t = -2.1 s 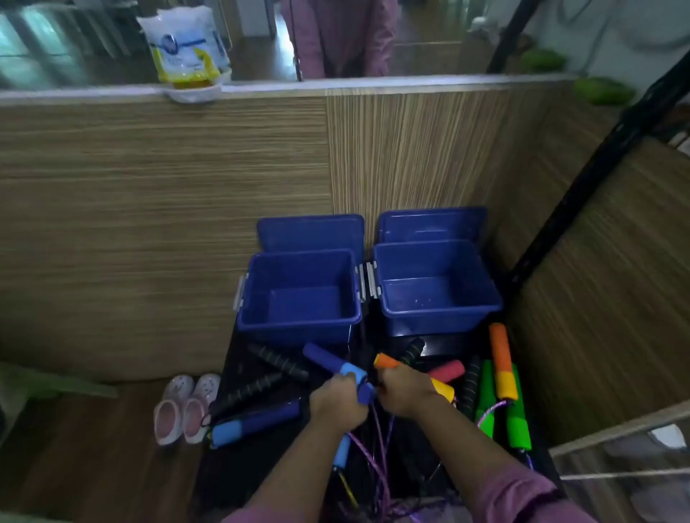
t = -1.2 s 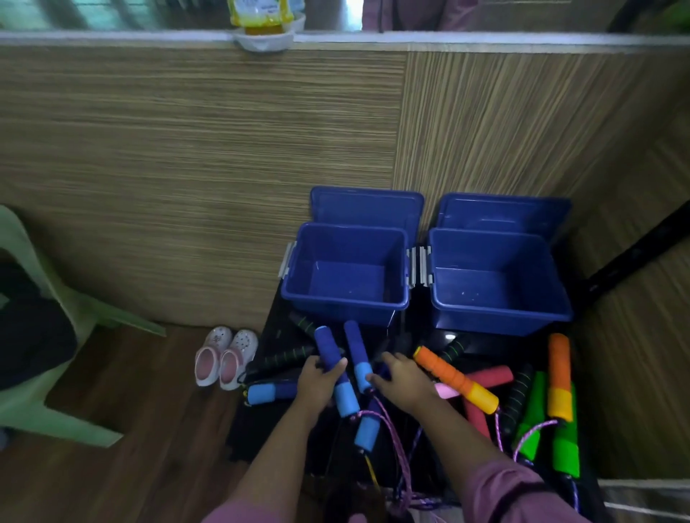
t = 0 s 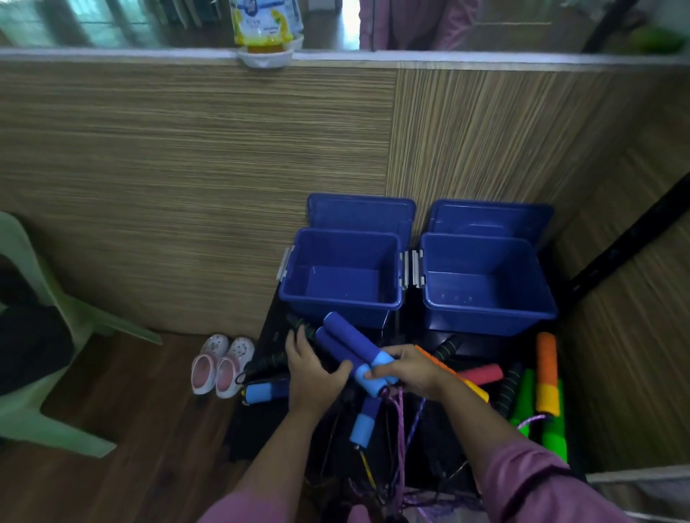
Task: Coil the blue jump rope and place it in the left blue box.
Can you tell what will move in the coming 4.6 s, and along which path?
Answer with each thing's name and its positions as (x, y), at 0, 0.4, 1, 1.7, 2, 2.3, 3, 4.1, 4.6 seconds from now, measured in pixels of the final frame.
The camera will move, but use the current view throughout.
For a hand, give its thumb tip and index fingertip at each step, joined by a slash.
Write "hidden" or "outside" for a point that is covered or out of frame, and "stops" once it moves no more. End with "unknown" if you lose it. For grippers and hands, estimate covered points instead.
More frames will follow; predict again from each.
blue-handled jump rope with pink cord: (358, 355) (373, 345) (363, 337) (366, 337) (366, 334) (365, 308) (327, 271) (366, 316) (358, 298)
left hand: (351, 359)/(306, 329) (356, 363)/(359, 321) (360, 359)/(348, 310) (364, 362)/(362, 325) (368, 361)/(377, 342) (369, 332)/(379, 319) (337, 264)/(334, 247) (365, 330)/(364, 266) (357, 306)/(361, 265)
right hand: (365, 380)/(366, 372) (380, 364)/(373, 350) (400, 339)/(384, 324) (399, 318)/(384, 312) (403, 313)/(390, 311) (393, 296)/(386, 306) (347, 309)/(353, 337) (377, 270)/(368, 268) (399, 299)/(394, 311)

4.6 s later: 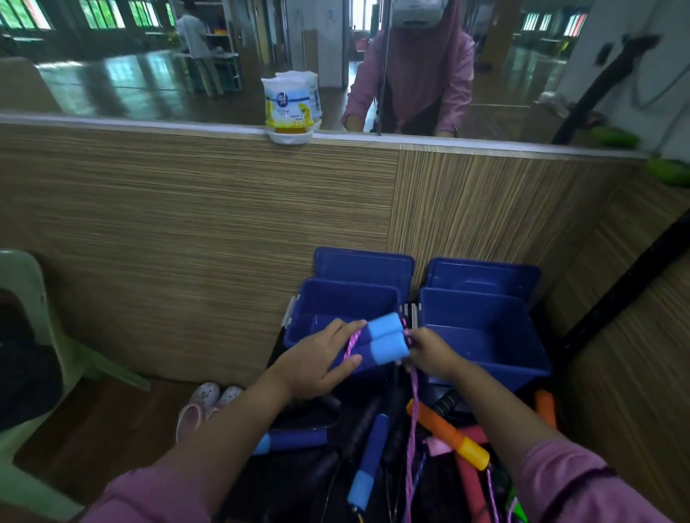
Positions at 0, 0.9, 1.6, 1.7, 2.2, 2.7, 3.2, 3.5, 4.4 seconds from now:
blue-handled jump rope with pink cord: (362, 347) (316, 318) (368, 361) (364, 350) (305, 298) (342, 358) (360, 362) (342, 317) (350, 377)
left hand: (363, 355)/(366, 316) (314, 316)/(302, 315) (374, 382)/(376, 327) (371, 365)/(369, 315) (312, 300)/(287, 283) (337, 356)/(337, 338) (372, 373)/(376, 326) (350, 326)/(338, 289) (355, 375)/(357, 347)
right hand: (400, 350)/(395, 362) (342, 353)/(350, 366) (405, 341)/(391, 341) (405, 344)/(399, 353) (358, 366)/(358, 389) (370, 327)/(370, 339) (396, 334)/(393, 343) (375, 351)/(370, 369) (376, 333)/(379, 340)

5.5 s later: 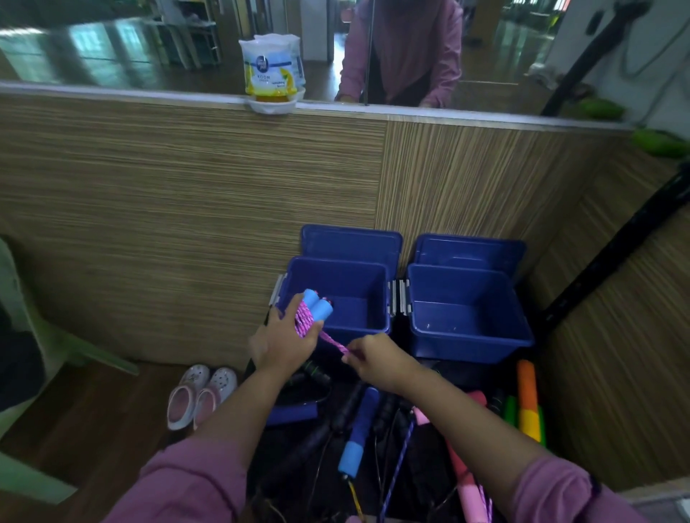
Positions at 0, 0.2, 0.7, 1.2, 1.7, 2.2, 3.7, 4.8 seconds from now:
blue-handled jump rope with pink cord: (306, 317) (313, 332) (339, 367) (349, 372) (349, 368) (348, 367) (347, 351) (345, 336)
left hand: (317, 320)/(297, 292) (323, 335)/(308, 302) (346, 385)/(350, 340) (363, 388)/(370, 344) (364, 383)/(368, 335) (362, 386)/(360, 340) (351, 337)/(346, 310) (348, 319)/(344, 302)
right hand: (344, 355)/(351, 361) (347, 352)/(354, 357) (355, 330)/(368, 326) (362, 334)/(380, 330) (370, 337)/(372, 337) (375, 338)/(374, 336) (373, 332)/(372, 337) (370, 321)/(369, 320)

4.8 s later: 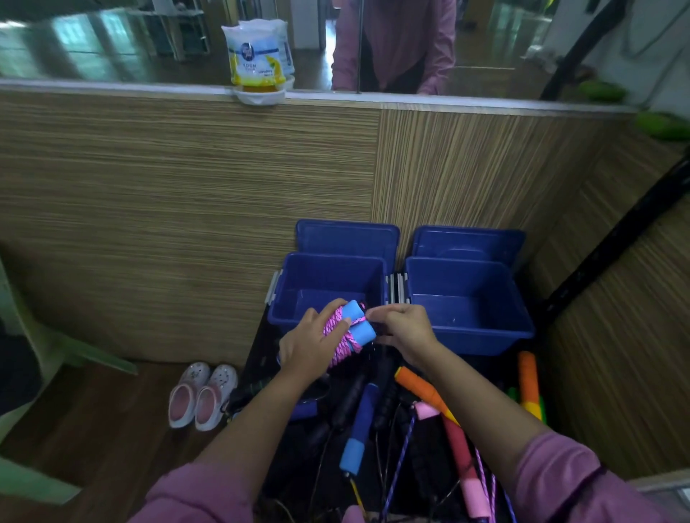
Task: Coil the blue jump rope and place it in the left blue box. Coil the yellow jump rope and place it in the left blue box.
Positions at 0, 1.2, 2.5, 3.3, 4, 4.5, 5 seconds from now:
blue-handled jump rope with pink cord: (343, 334) (356, 332) (307, 291) (304, 296) (307, 303) stops
left hand: (345, 317)/(341, 299) (346, 306)/(349, 310) (286, 294)/(282, 280) (292, 302)/(284, 283) (285, 396)/(288, 367) (258, 443)/(276, 406) (256, 425)/(269, 400)
right hand: (367, 317)/(366, 317) (348, 367)/(366, 283) (302, 311)/(319, 270) (306, 311)/(314, 295) (321, 355)/(325, 327) (341, 440)/(352, 411) (342, 451)/(363, 435)

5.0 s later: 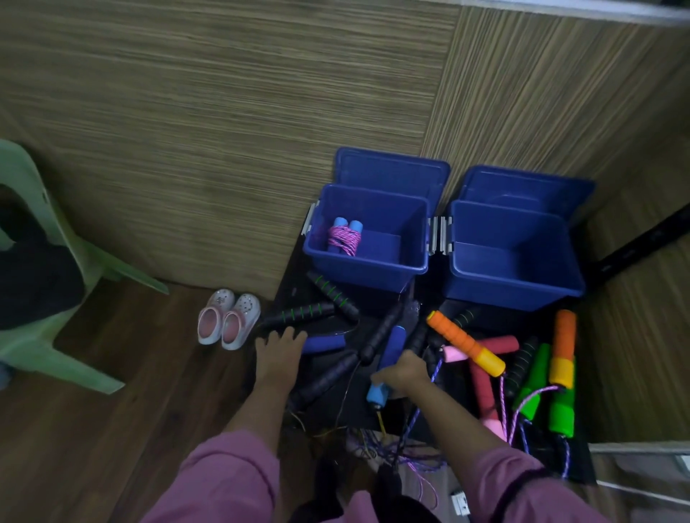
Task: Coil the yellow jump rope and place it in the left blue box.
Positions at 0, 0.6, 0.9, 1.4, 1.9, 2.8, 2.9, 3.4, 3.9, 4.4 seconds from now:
blue-handled jump rope with yellow cord: (386, 367) (364, 367) (332, 349) (296, 331) (308, 322) (325, 306) (327, 306) (330, 309) (342, 304) (341, 299)
left hand: (288, 349)/(300, 327) (276, 353)/(265, 323) (261, 369)/(244, 339) (296, 343)/(282, 332) (315, 311)/(296, 324) (314, 329)/(306, 295) (321, 327)/(316, 290) (333, 324)/(327, 291) (336, 331)/(344, 294) (345, 322)/(351, 295)
right hand: (370, 381)/(390, 369) (360, 398)/(359, 363) (329, 376)/(341, 348) (301, 345)/(301, 335) (306, 349)/(307, 319) (338, 331)/(337, 289) (339, 326)/(341, 289) (359, 304)/(342, 291) (355, 290)/(353, 284) (355, 290)/(355, 278)

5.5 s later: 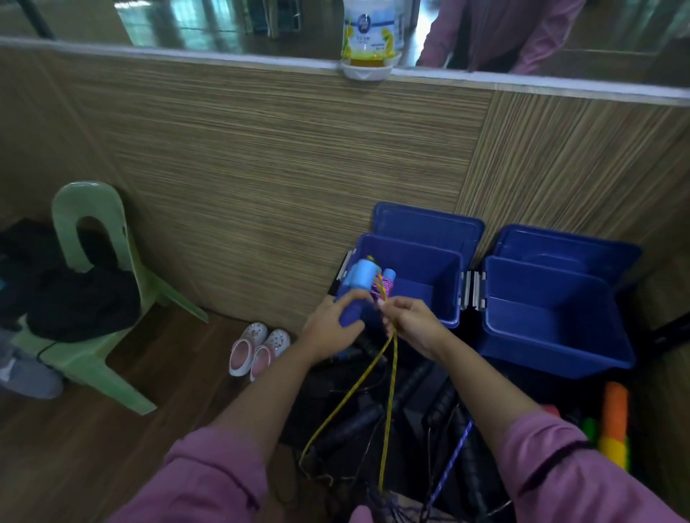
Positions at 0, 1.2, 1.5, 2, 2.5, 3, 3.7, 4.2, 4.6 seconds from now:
blue-handled jump rope with yellow cord: (357, 289) (323, 274) (366, 304) (401, 349) (364, 284) (335, 276) (389, 352) (391, 329) (376, 281)
left hand: (362, 323)/(372, 299) (338, 301)/(337, 283) (369, 355)/(383, 299) (387, 376)/(409, 321) (370, 306)/(350, 266) (335, 288)/(314, 267) (380, 344)/(385, 318) (391, 338)/(398, 287) (376, 293)/(373, 259)
right hand: (376, 301)/(376, 311) (405, 317)/(412, 323) (414, 296)/(414, 303) (412, 305)/(411, 308) (381, 335)/(374, 345) (371, 358)/(379, 357) (393, 325)/(400, 329) (401, 298)/(395, 307) (386, 316)/(381, 336)

